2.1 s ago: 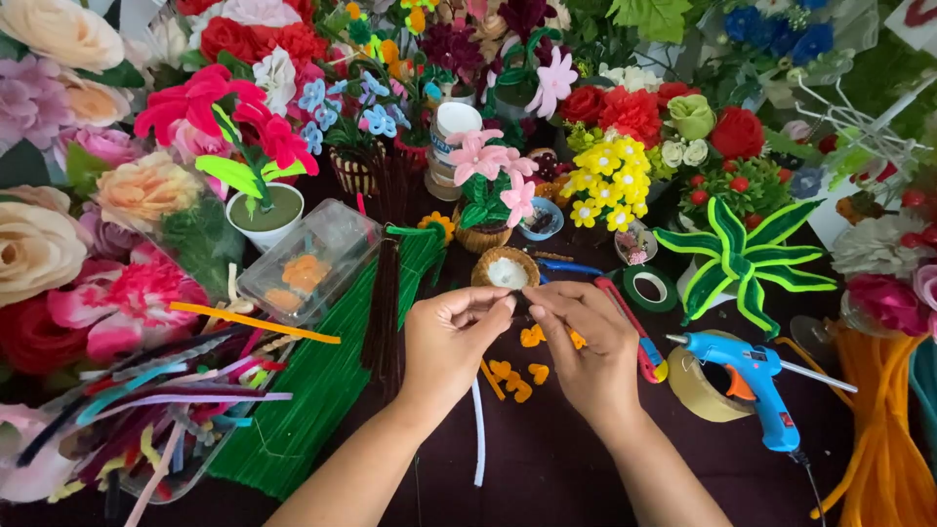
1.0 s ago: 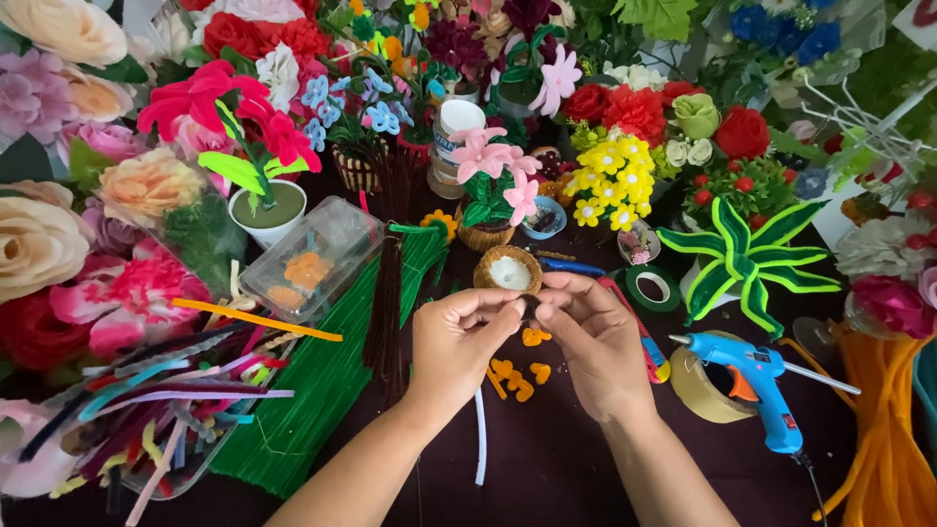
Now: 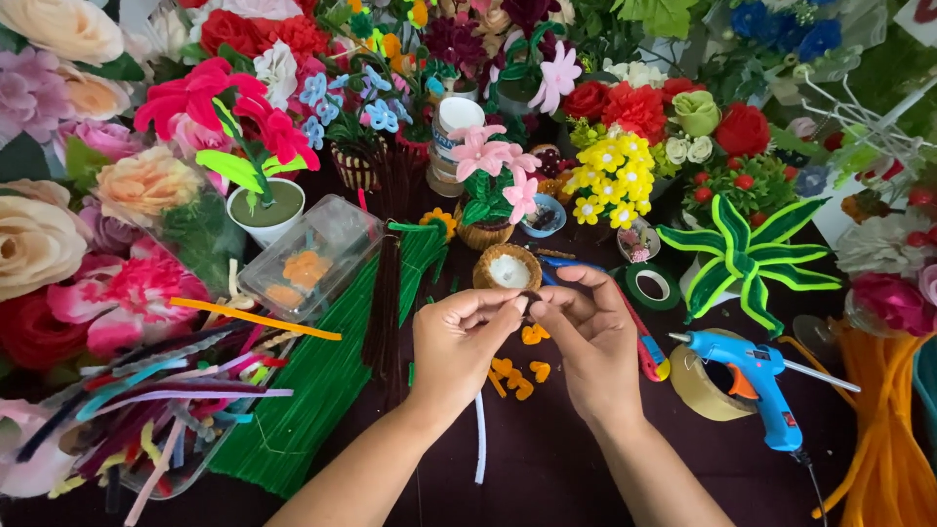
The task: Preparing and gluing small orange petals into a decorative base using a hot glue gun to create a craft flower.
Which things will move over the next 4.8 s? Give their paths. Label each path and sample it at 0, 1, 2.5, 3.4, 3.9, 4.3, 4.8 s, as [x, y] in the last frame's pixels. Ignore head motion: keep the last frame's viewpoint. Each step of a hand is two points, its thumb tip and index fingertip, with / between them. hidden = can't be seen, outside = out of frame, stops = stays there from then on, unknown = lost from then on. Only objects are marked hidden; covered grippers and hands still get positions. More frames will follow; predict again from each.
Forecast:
dark brown round flower center: [529, 303] [522, 299] [532, 311] [514, 293] [514, 290] [529, 304] [538, 304]
left hand: [519, 307]/[520, 287] [516, 296]/[514, 284] [529, 318]/[516, 269] [508, 291]/[498, 251] [507, 290]/[493, 249] [523, 307]/[509, 256] [531, 311]/[523, 277]
right hand: [538, 308]/[564, 271] [527, 310]/[528, 294] [547, 316]/[535, 320] [545, 299]/[545, 292] [548, 306]/[542, 309] [545, 298]/[536, 296] [553, 296]/[538, 303]

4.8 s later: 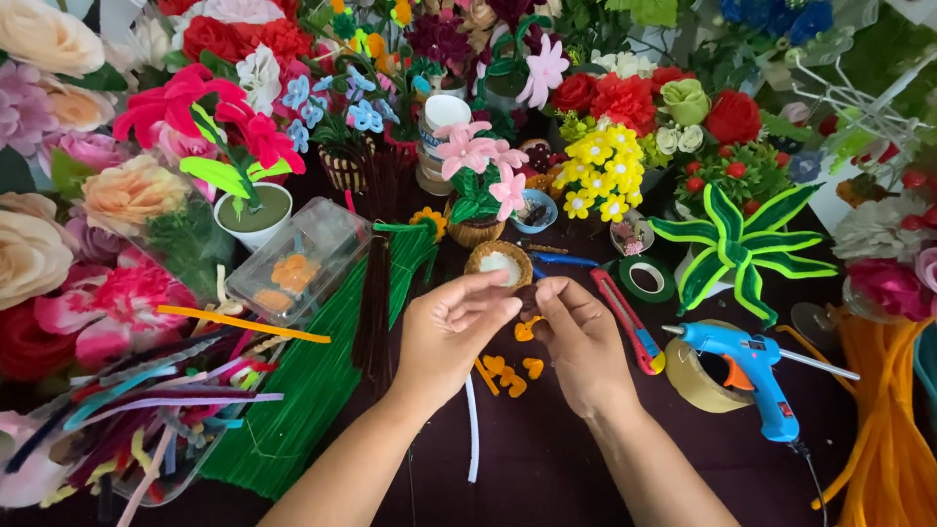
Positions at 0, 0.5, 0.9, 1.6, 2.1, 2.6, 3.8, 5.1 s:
dark brown round flower center: [527, 300] [514, 297] [517, 298] [519, 298] [517, 293] [528, 289] [516, 296] [502, 292]
left hand: [518, 307]/[511, 273] [509, 299]/[500, 261] [519, 303]/[503, 256] [518, 307]/[502, 267] [503, 294]/[495, 252] [500, 294]/[487, 253] [508, 290]/[510, 276] [502, 297]/[500, 271]
right hand: [543, 291]/[528, 298] [528, 298]/[517, 301] [531, 296]/[518, 301] [532, 300]/[514, 303] [533, 294]/[519, 299] [545, 289]/[533, 295] [524, 301]/[527, 284] [521, 298]/[517, 288]

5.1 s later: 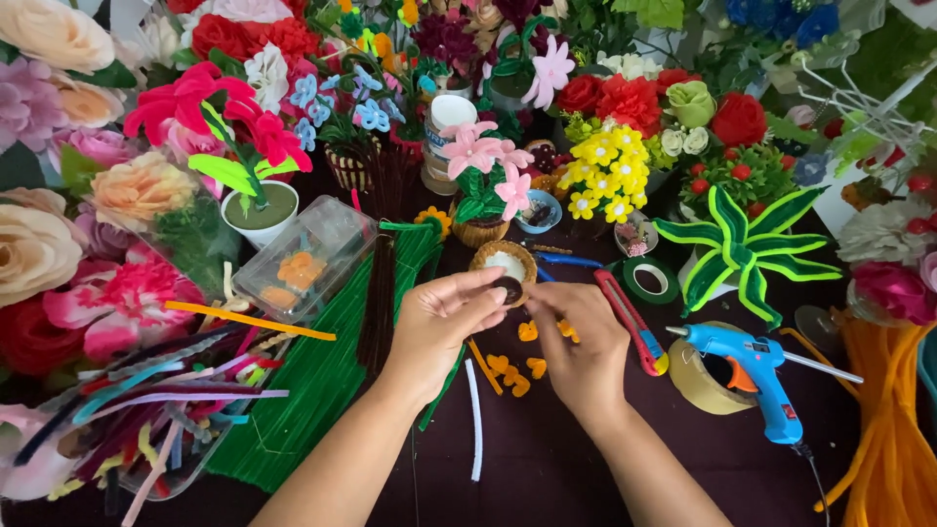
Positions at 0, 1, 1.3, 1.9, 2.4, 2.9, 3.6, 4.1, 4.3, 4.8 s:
dark brown round flower center: [507, 290] [505, 287] [513, 291] [517, 293] [521, 297] [518, 294] [492, 278] [495, 288] [505, 294] [509, 300]
orange heart-shaped petal: hidden hidden hidden hidden hidden hidden [551, 327] [542, 309] [537, 304] [533, 297]
left hand: [507, 295]/[504, 270] [504, 292]/[501, 260] [508, 297]/[506, 264] [512, 302]/[508, 267] [517, 304]/[517, 279] [515, 305]/[514, 278] [489, 287]/[485, 258] [497, 296]/[488, 258] [509, 303]/[504, 274] [507, 306]/[503, 266]
right hand: [525, 296]/[522, 286] [565, 282]/[556, 265] [516, 299]/[511, 290] [516, 301]/[513, 300] [526, 292]/[522, 294] [525, 298]/[522, 288] [528, 325]/[524, 316] [541, 317]/[537, 309] [533, 306]/[530, 294] [534, 300]/[533, 287]

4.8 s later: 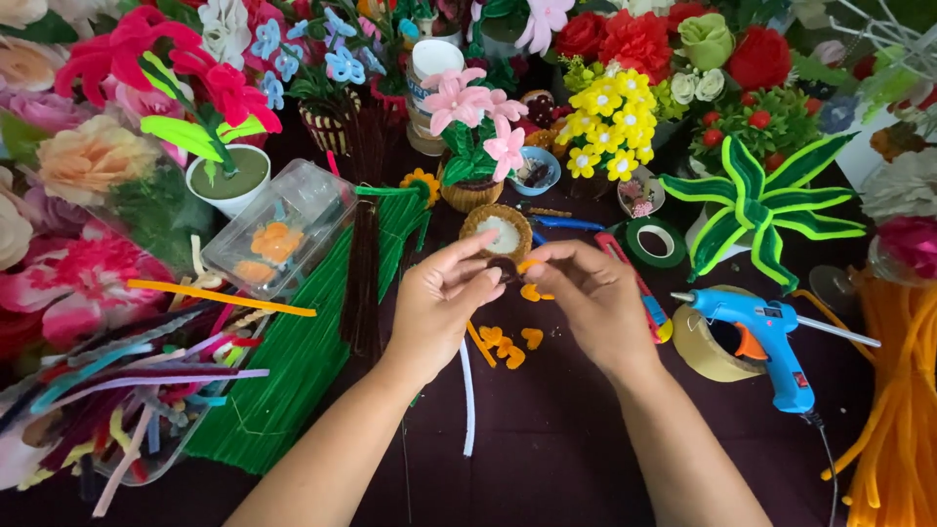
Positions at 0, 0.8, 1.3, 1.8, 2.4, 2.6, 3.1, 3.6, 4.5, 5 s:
dark brown round flower center: [501, 269] [510, 280] [505, 291] [506, 290] [505, 288] [502, 282] [498, 275] [496, 273] [509, 289] [516, 295]
orange heart-shaped petal: [527, 265] [529, 265] [517, 278] [515, 279] [510, 274] [505, 269] [500, 262] [496, 258] [509, 275] [509, 280]
orange heart-shaped petal: [529, 293] [529, 293] [529, 293] [529, 293] [529, 293] [529, 293] [520, 293] [523, 274] [526, 283] [528, 285]
left hand: [498, 276]/[494, 232] [510, 292]/[505, 234] [511, 302]/[509, 228] [511, 304]/[498, 221] [501, 291]/[483, 212] [496, 284]/[478, 213] [494, 278]/[473, 209] [498, 273]/[496, 235] [514, 287]/[517, 259] [516, 298]/[513, 252]
right hand: [528, 269]/[527, 255] [535, 265]/[533, 247] [523, 279]/[517, 258] [523, 284]/[519, 260] [539, 265]/[532, 256] [543, 288]/[544, 287] [527, 300]/[528, 294] [523, 285]/[523, 259] [526, 296]/[529, 278] [528, 294]/[528, 272]

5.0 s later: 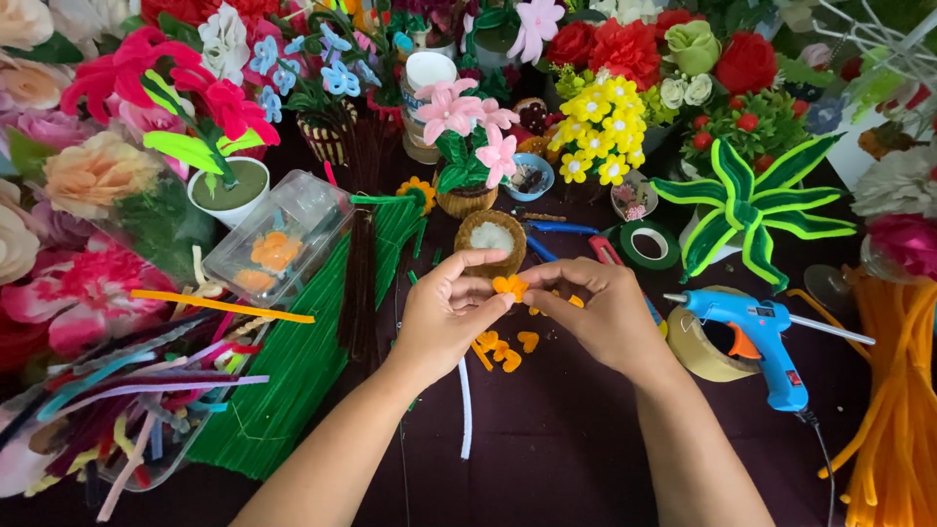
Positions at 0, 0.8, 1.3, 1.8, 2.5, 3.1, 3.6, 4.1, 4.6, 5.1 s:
dark brown round flower center: [509, 299] [504, 304] [488, 280] [487, 280] [490, 277] [492, 279] [495, 285] [493, 295] [493, 295] [481, 277]
orange heart-shaped petal: [502, 284] [492, 294] [471, 268] [469, 267] [469, 266] [473, 268] [476, 272] [485, 268] [479, 276] [464, 257]
orange heart-shaped petal: [517, 287] [508, 289] [484, 265] [478, 263] [478, 259] [481, 261] [485, 264] [493, 271] [487, 273] [469, 256]
orange heart-shaped petal: [533, 310] [533, 310] [534, 309] [525, 295] [505, 265] [500, 266] [502, 270] [503, 280] [500, 278] [485, 267]
left hand: [509, 301]/[506, 256] [507, 309]/[501, 248] [491, 276]/[486, 235] [490, 276]/[487, 240] [493, 273]/[485, 238] [499, 275]/[489, 239] [501, 285]/[493, 248] [502, 277]/[502, 260] [503, 287]/[498, 260] [483, 267]/[471, 237]
right hand: [521, 297]/[521, 276] [517, 296]/[509, 275] [538, 309]/[533, 294] [532, 285]/[518, 273] [506, 279]/[516, 268] [498, 281]/[509, 270] [497, 286]/[507, 258] [499, 291]/[505, 262] [497, 295]/[500, 267] [559, 298]/[568, 285]

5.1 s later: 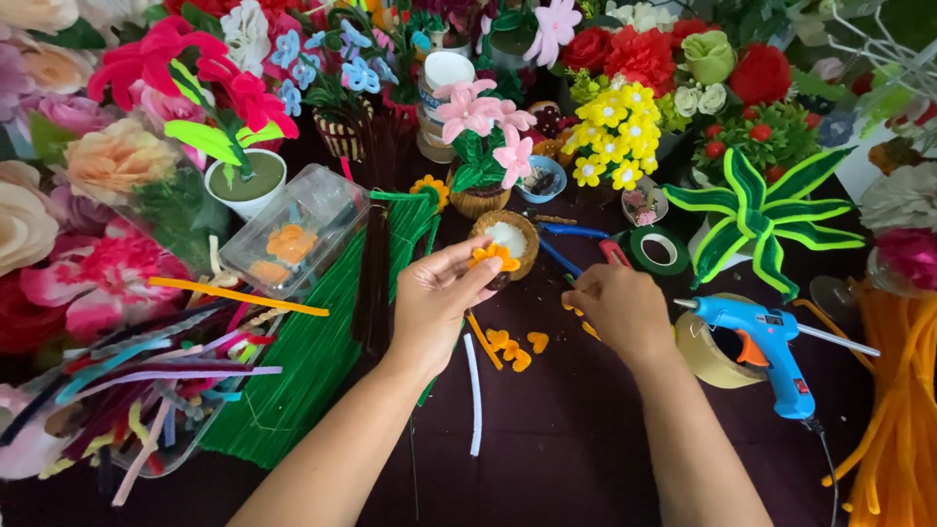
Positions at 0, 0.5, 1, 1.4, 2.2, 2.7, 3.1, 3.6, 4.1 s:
dark brown round flower center: [498, 275] [492, 269] [495, 270] [499, 277] [503, 278] [517, 301] [513, 295] [515, 282] [520, 296]
orange heart-shaped petal: [572, 307] [553, 287] [526, 272] [514, 279] [541, 296] hidden hidden hidden hidden
left hand: [501, 265]/[489, 235] [495, 258]/[481, 230] [496, 257]/[481, 230] [507, 265]/[490, 236] [506, 268]/[489, 235] [527, 298]/[509, 242] [520, 286]/[494, 234] [517, 282]/[490, 225] [516, 301]/[451, 191]
right hand: [570, 299]/[578, 286] [556, 279]/[544, 271] [527, 278]/[531, 265] [512, 285]/[520, 271] [548, 297]/[545, 285] [529, 295]/[522, 276] [554, 287]/[547, 281] [502, 301]/[506, 269] [527, 284]/[512, 275]

